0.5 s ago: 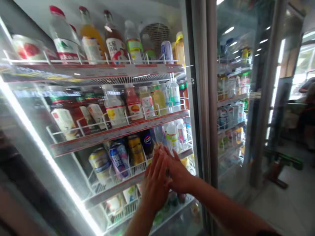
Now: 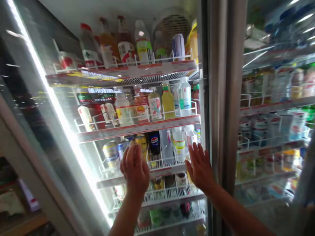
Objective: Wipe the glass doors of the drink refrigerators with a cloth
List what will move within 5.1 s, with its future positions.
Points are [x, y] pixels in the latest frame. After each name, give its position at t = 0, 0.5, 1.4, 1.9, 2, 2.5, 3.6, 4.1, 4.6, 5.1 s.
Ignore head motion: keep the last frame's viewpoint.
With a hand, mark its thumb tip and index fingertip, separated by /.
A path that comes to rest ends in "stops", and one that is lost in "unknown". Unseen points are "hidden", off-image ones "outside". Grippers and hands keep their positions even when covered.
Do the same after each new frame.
small beige cloth: [132, 146] [109, 146] [115, 144] [149, 157] [128, 154] [90, 161] [144, 174] [100, 169] [152, 168] [197, 166]
left hand: [146, 160]/[143, 149] [134, 159]/[126, 149] [133, 164]/[128, 151] [139, 172]/[143, 157] [131, 171]/[133, 157] [112, 179]/[105, 167] [153, 191]/[146, 178] [124, 182]/[110, 169] unknown
right hand: [189, 161]/[191, 149] [186, 162]/[191, 150] [186, 162]/[192, 151] [186, 163]/[192, 151] [187, 163]/[192, 151] [187, 163]/[192, 151] [178, 189]/[175, 178] unknown

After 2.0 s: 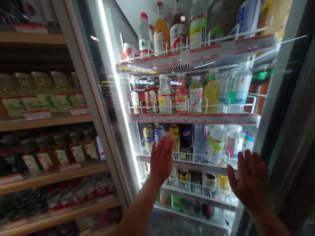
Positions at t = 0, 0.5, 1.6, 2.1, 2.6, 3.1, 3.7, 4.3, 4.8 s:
small beige cloth: [168, 138] [139, 135] [179, 160] [144, 144] [187, 157] [240, 172] [242, 153] [225, 37] [227, 21]
left hand: [168, 153]/[174, 141] [152, 155]/[150, 143] [186, 178]/[182, 165] [161, 161]/[151, 146] unknown
right hand: [227, 165]/[241, 154] [228, 165]/[242, 153] [213, 187]/[214, 175] unknown

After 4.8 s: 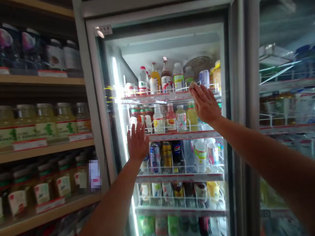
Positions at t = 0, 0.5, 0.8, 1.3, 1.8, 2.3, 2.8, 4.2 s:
small beige cloth: [194, 87] [189, 92] [169, 109] [169, 108] [172, 86] [163, 83] [154, 79] [171, 92]
left hand: [148, 136]/[144, 124] [148, 136]/[144, 124] [167, 137]/[161, 121] [179, 122]/[178, 114] [176, 100]/[183, 87] [193, 106]/[194, 93] [166, 91]/[158, 79] [177, 107]/[175, 95]
right hand: [196, 100]/[191, 87] [183, 109]/[187, 93] [174, 123]/[167, 110] [204, 95]/[204, 80] [207, 99]/[207, 85] [212, 101]/[207, 88] stops

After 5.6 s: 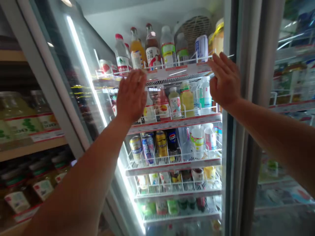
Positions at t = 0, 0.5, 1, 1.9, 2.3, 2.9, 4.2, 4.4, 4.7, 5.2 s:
small beige cloth: [140, 73] [135, 97] [95, 92] [138, 99] [149, 89] [163, 106] [127, 114] [124, 109] [131, 119] [128, 104]
left hand: [147, 95]/[146, 76] [147, 115]/[143, 98] [112, 108]/[102, 91] [153, 118]/[148, 101] [162, 113]/[155, 93] [172, 129]/[175, 113] [139, 131]/[136, 115] [135, 131]/[138, 118] [136, 134]/[135, 118] [137, 120]/[129, 102]

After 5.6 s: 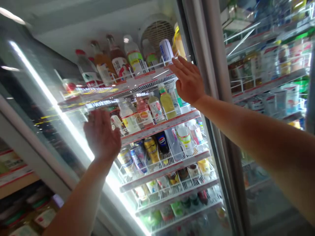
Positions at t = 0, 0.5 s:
small beige cloth: [99, 113] [127, 97]
left hand: [116, 127]/[104, 110] [144, 112]/[132, 93]

